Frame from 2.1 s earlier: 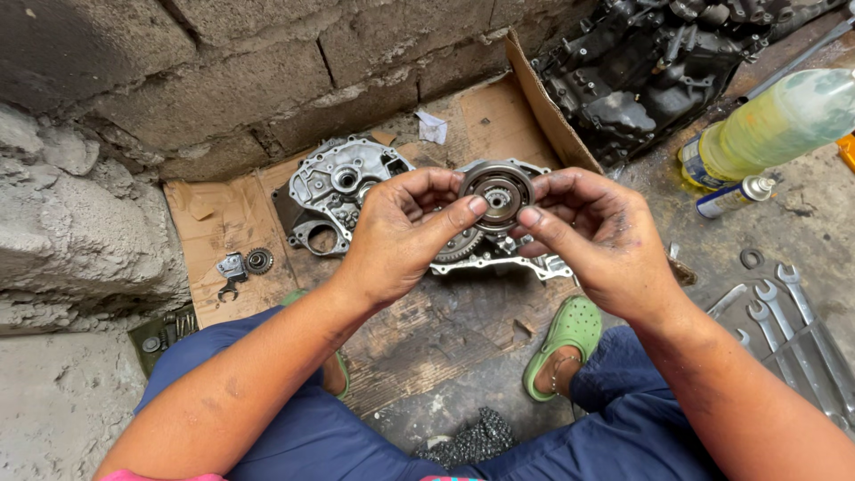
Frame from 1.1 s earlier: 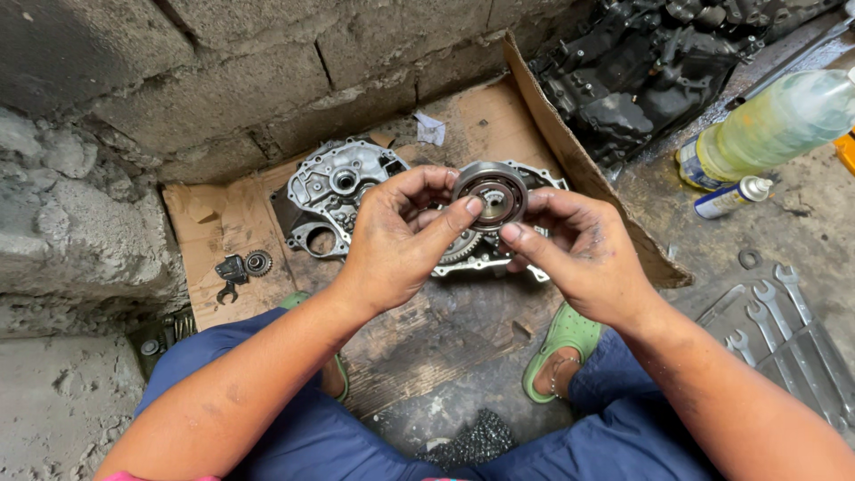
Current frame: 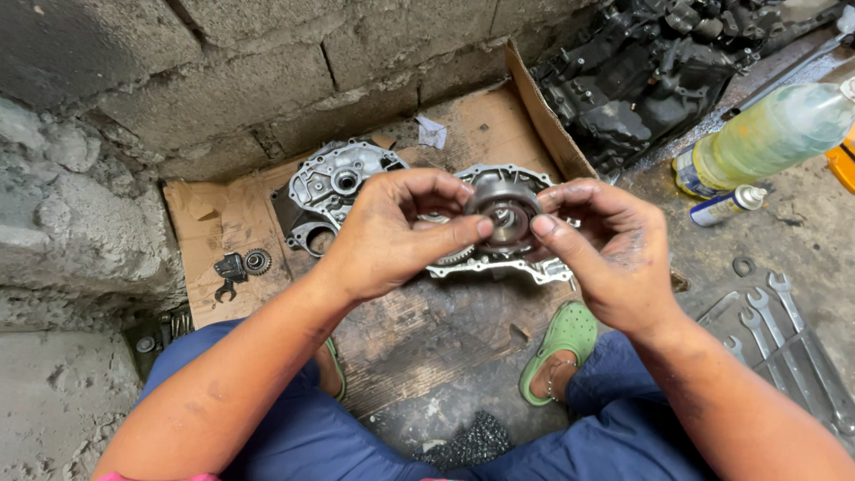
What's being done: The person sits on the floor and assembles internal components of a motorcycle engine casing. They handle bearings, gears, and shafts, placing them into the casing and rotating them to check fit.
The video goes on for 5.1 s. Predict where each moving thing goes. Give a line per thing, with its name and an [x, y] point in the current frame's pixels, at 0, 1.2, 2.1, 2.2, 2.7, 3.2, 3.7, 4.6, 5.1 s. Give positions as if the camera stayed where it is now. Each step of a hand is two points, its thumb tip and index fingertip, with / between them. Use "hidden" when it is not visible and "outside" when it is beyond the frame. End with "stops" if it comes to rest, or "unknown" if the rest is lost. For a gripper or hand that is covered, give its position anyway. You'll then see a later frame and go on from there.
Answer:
steel ball bearing: [504, 218] [461, 243] [419, 237] [425, 245] [394, 242] [388, 242] [400, 237] [416, 230] [464, 222]
left hand: [483, 231]/[480, 208] [460, 252]/[459, 230] [409, 239]/[410, 220] [414, 248]/[415, 229] [387, 246]/[391, 228] [379, 246]/[385, 231] [389, 236]/[392, 227] [411, 225]/[411, 215] [454, 218]/[455, 208]
right hand: [543, 226]/[537, 206] [492, 244]/[491, 230] [449, 249]/[449, 233] [448, 249]/[448, 235] [414, 264]/[416, 249] [412, 263]/[412, 250] [415, 266]/[421, 262] [428, 257]/[426, 244] [497, 225]/[491, 217]

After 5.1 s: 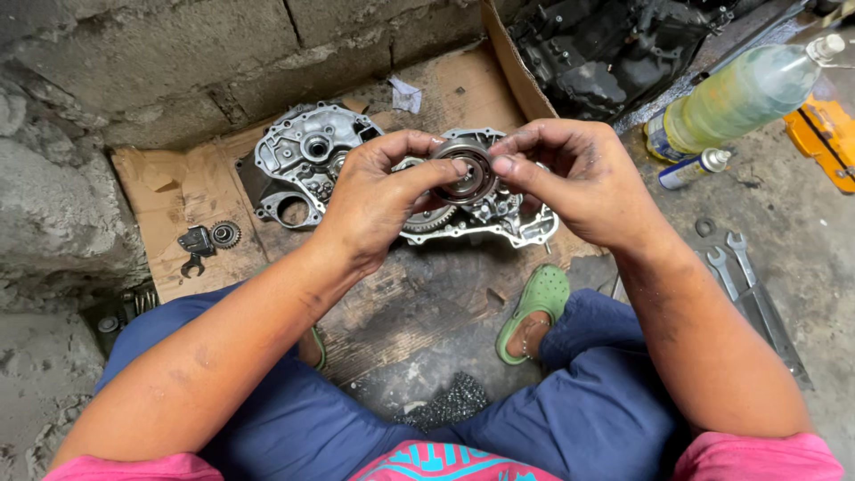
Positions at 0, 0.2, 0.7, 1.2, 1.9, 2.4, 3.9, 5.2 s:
steel ball bearing: [464, 172] [476, 155] [512, 149] [512, 135] [528, 134] [523, 140] [589, 34] [581, 96]
left hand: [453, 167]/[452, 157] [465, 148]/[465, 140] [494, 146]/[491, 140] [498, 128]/[491, 127] [523, 127]/[521, 122] [529, 141]/[522, 128] [565, 47]/[555, 47] [547, 110]/[545, 86]
right hand: [501, 175]/[493, 167] [503, 191]/[496, 179] [533, 176]/[528, 166] [528, 184]/[527, 183] [560, 178]/[548, 175] [558, 151]/[548, 138] [618, 77]/[597, 81] [607, 125]/[588, 102]

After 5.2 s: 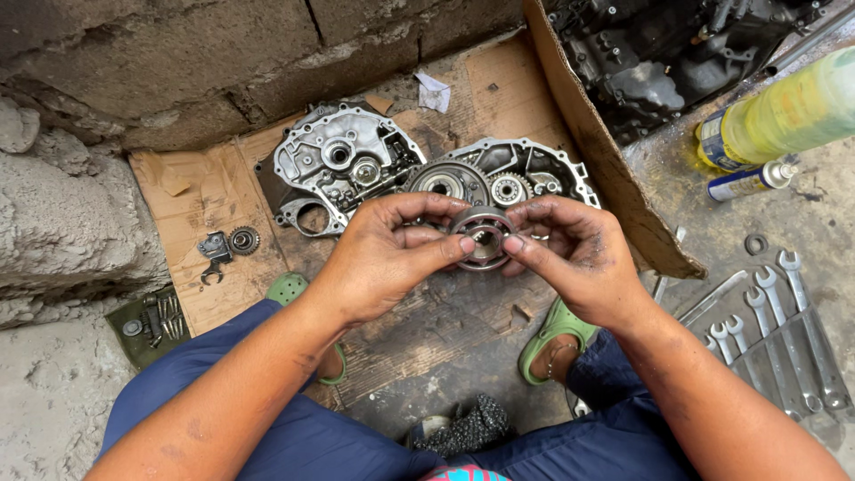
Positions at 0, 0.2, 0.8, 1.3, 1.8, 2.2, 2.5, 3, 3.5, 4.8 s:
steel ball bearing: [484, 239] [484, 237] [177, 166] [246, 289] [241, 284] stops
dark toothed gear with hub: [244, 240] [244, 240] [244, 240] [244, 240] [244, 240] [238, 257] [244, 257] [284, 234] [318, 234] [323, 233]
left hand: [461, 243]/[469, 212] [462, 242]/[468, 210] [177, 173]/[182, 146] [254, 280]/[246, 281] [236, 264]/[225, 256] [231, 255]/[231, 253] [247, 253]/[240, 244] [254, 243]/[255, 214] [288, 246]/[279, 212] [309, 248]/[287, 213]
right hand: [517, 246]/[508, 221] [518, 243]/[511, 219] [573, 197]/[569, 195] [570, 213]/[576, 222] [568, 206]/[569, 219] [559, 203]/[557, 210] [578, 209]/[572, 218] [572, 198]/[566, 197] [558, 211]/[567, 212] [336, 236]/[324, 218]

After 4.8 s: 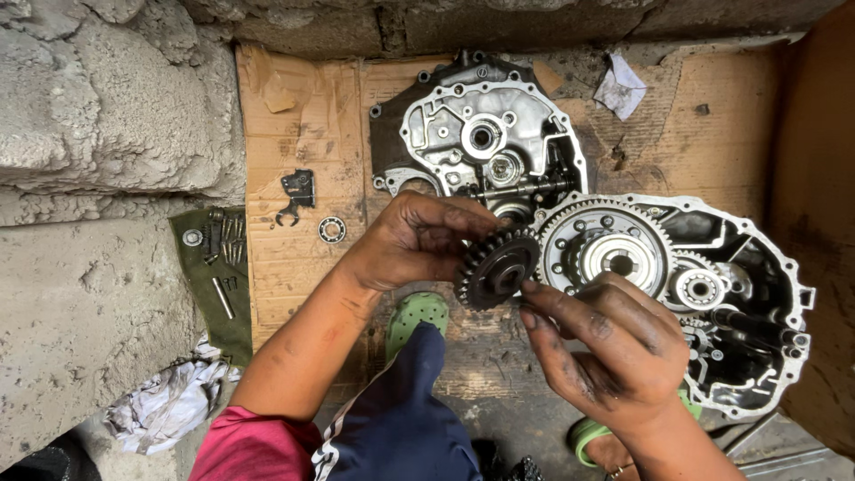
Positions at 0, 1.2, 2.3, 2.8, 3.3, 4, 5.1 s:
dark toothed gear with hub: [498, 269] outside outside outside outside outside outside
left hand: [462, 270]/[466, 227] outside outside outside outside outside outside
right hand: [534, 301]/[537, 279] [782, 477]/[680, 431] outside outside outside outside outside

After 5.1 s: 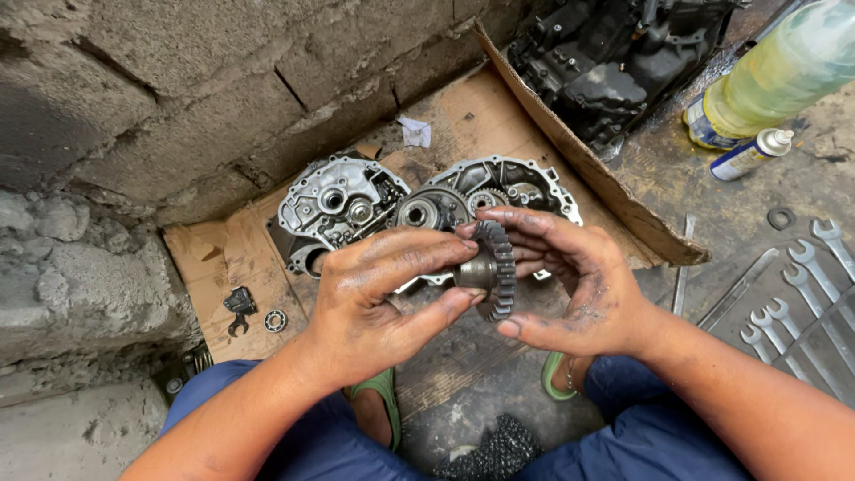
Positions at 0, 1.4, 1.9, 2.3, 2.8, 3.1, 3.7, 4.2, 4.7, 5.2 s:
dark toothed gear with hub: [493, 271] [491, 256] [494, 248] [486, 248] [494, 260] [493, 262] [493, 266] [497, 281] [481, 288] [490, 275]
left hand: [464, 297]/[465, 248] [466, 253]/[467, 247] [463, 264]/[471, 233] [453, 254]/[471, 252] [459, 263]/[475, 267] [461, 261]/[473, 274] [461, 260]/[472, 280] [470, 275]/[462, 277] [451, 280]/[444, 258] [423, 241]/[416, 236]
right hand: [506, 325]/[500, 211] [524, 245]/[484, 264] [513, 235]/[482, 230] [503, 307]/[503, 194] [510, 312]/[506, 212] [513, 306]/[500, 213] [518, 296]/[496, 220] [518, 303]/[488, 240] [491, 312]/[480, 260] [505, 281]/[483, 249]

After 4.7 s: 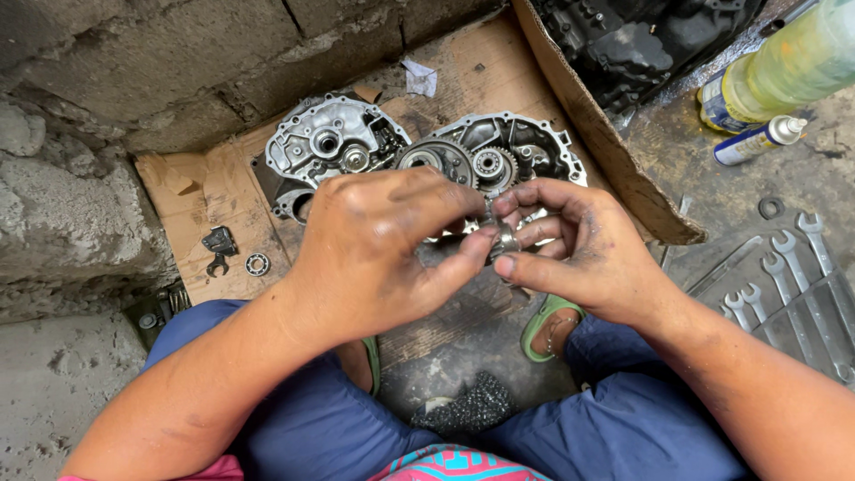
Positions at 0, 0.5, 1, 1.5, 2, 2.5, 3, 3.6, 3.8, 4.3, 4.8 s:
dark toothed gear with hub: [504, 240] [508, 230] [522, 216] [499, 176] [507, 226] [514, 269] [520, 234] [506, 231] [515, 226] [520, 230] [530, 231]
left hand: [479, 227]/[473, 202] [451, 179]/[443, 174] [499, 246]/[503, 201] [473, 191]/[478, 161] [459, 221]/[486, 187] [464, 256]/[507, 213] [492, 257]/[504, 200] [495, 240]/[497, 198] [490, 219]/[492, 203] [483, 211]/[497, 211] [502, 266]/[519, 196]
right hand: [507, 269]/[498, 213] [527, 237]/[502, 201] [552, 188]/[498, 201] [537, 199]/[515, 205] [509, 275]/[548, 165] [514, 309]/[576, 220] [512, 272]/[579, 201] [503, 264]/[558, 191] [509, 271]/[564, 175] [517, 287]/[574, 171] [521, 281]/[589, 183]

